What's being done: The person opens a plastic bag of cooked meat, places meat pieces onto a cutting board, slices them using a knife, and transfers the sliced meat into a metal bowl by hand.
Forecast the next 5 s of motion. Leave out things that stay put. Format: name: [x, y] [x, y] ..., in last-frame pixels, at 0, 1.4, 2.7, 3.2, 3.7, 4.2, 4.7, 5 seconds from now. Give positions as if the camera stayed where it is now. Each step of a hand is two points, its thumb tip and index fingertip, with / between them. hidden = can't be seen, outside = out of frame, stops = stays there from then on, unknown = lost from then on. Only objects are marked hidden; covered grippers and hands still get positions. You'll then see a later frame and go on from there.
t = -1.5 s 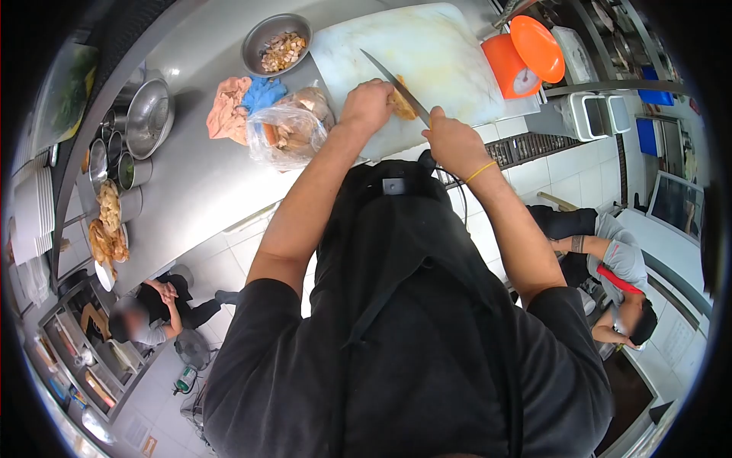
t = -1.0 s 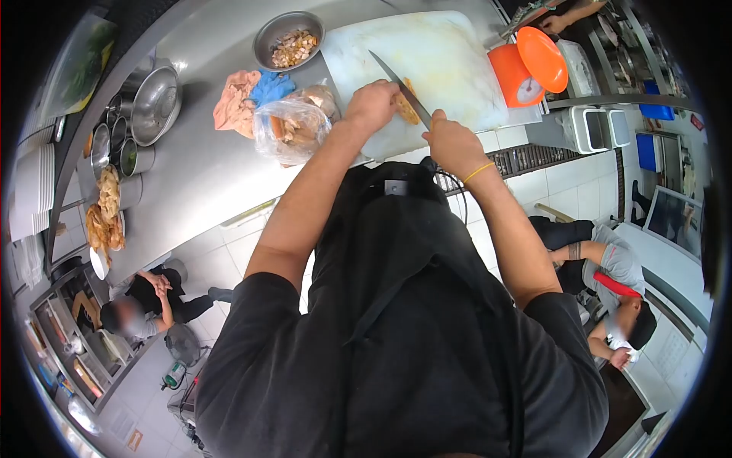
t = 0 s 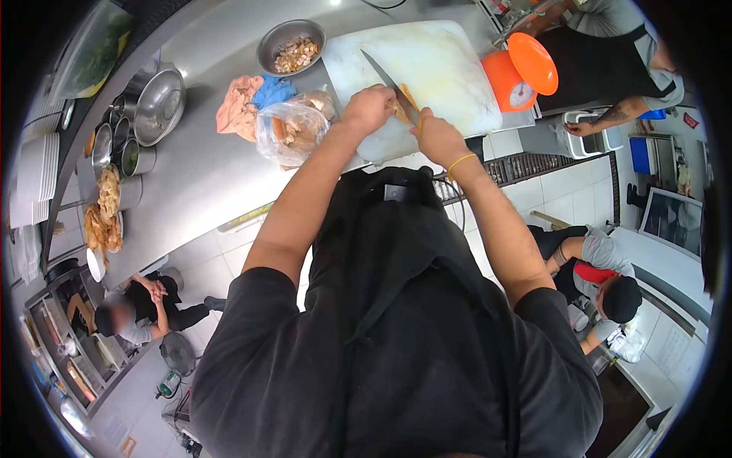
chef's knife with yellow handle: [399, 95] [388, 94] [448, 113] [448, 111] [447, 115] [440, 103] [433, 103] [425, 93]
golden-brown piece of cooked meat: [404, 105] [400, 99] [414, 116] [412, 116] [413, 114] [420, 109] stops
left hand: [389, 108]/[391, 100] [384, 107]/[384, 103] [394, 117]/[422, 108] [397, 117]/[420, 105] [407, 122]/[415, 102] [418, 122]/[415, 95] [423, 118]/[423, 102] [421, 120]/[422, 105]
right hand: [415, 132]/[427, 124] [399, 128]/[410, 121] [453, 146]/[456, 144] [452, 147]/[457, 143] [451, 148]/[450, 142] [449, 136]/[459, 135] [440, 137]/[449, 136] [433, 128]/[443, 126]

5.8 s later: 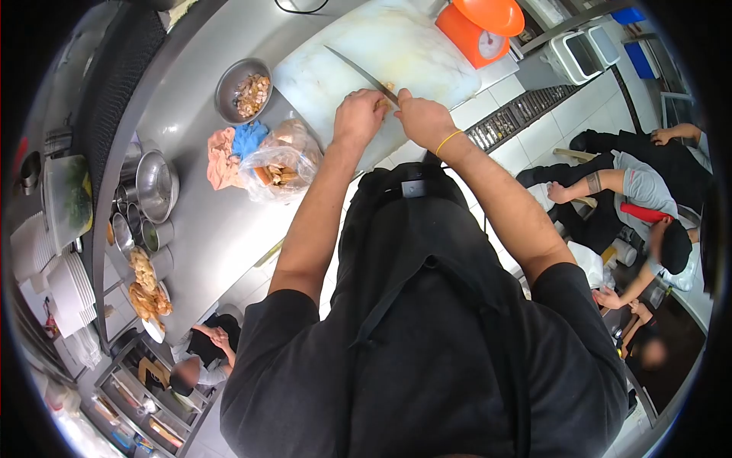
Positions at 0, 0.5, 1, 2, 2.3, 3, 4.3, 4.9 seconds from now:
chef's knife with yellow handle: [377, 85] [373, 94] [373, 99] [363, 95] [371, 114] [367, 117] [350, 113] [395, 115]
golden-brown piece of cooked meat: [385, 101] [382, 97] [380, 102] [378, 100] [377, 103] [375, 106] [374, 107] [369, 112]
left hand: [382, 109]/[379, 98] [378, 108]/[376, 104] [368, 111]/[367, 104] [368, 119]/[365, 108] [362, 123]/[361, 114] [360, 123]/[359, 116] [361, 136]/[357, 133] [364, 123]/[358, 115]
right hand: [399, 113]/[409, 107] [397, 126]/[408, 120] [395, 131]/[405, 125] [387, 127]/[396, 118] [399, 149]/[410, 141] [393, 150]/[405, 142] [373, 150]/[384, 140] [425, 145]/[433, 137]

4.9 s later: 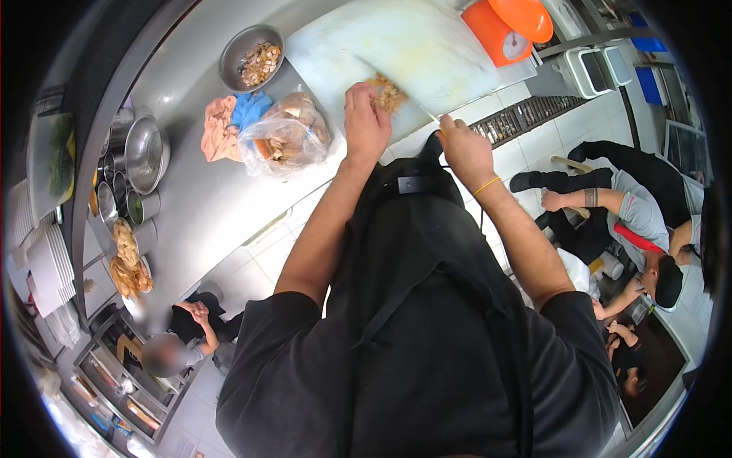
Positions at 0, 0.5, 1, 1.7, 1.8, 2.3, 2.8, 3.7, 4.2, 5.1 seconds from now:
chef's knife with yellow handle: [412, 101] [424, 108] [385, 118] [322, 68] [346, 57] [397, 60] [399, 59] [408, 63] [410, 68] [391, 75]
golden-brown piece of cooked meat: [387, 94] [388, 95] [330, 74] [261, 58] hidden hidden hidden hidden hidden hidden
browned chunk of cooked meat: hidden hidden hidden hidden hidden hidden hidden [361, 93] [388, 98] [395, 94]
left hand: [379, 104]/[374, 95] [406, 94]/[379, 66] [381, 85]/[378, 73] [242, 39]/[237, 38] [229, 41]/[223, 38] [242, 144]/[240, 141] [268, 147]/[260, 157] [356, 97]/[359, 96] [381, 112]/[374, 87] [394, 108]/[388, 83]
right hand: [440, 135]/[448, 129] [431, 148]/[444, 156] [384, 157]/[402, 151] [338, 99]/[352, 93] [366, 91]/[379, 85] [418, 97]/[431, 88] [420, 96]/[433, 87] [428, 103]/[437, 95] [422, 101]/[436, 94] [407, 111]/[422, 106]

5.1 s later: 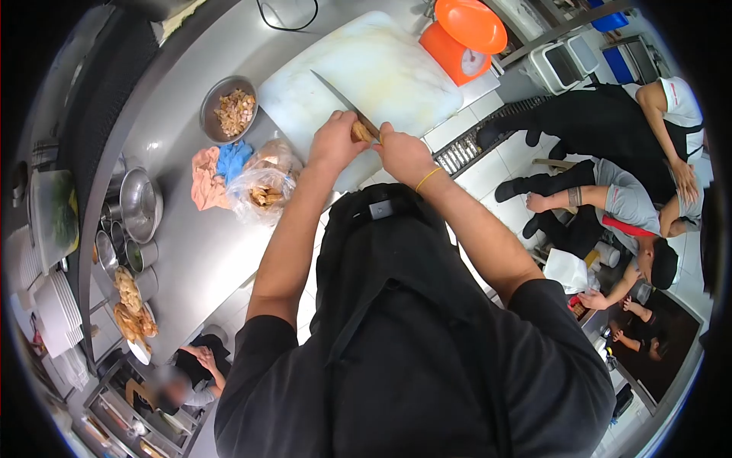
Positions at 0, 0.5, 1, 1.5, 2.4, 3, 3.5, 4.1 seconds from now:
chef's knife with yellow handle: [357, 113] [354, 114] [354, 116] [352, 118] [348, 118] [355, 115] [344, 124] [335, 126]
left hand: [364, 144]/[355, 122] [359, 148]/[353, 125] [351, 135]/[348, 125] [351, 137]/[348, 128] [350, 138]/[346, 130] [357, 148]/[353, 135] [267, 205]/[259, 197] [338, 151]/[332, 144]
right hand: [376, 147]/[390, 139] [374, 153]/[387, 146] [373, 155]/[386, 149] [373, 161]/[384, 149] [368, 159]/[381, 148] [374, 144]/[387, 134] [373, 154]/[381, 139] [378, 167]/[385, 145]

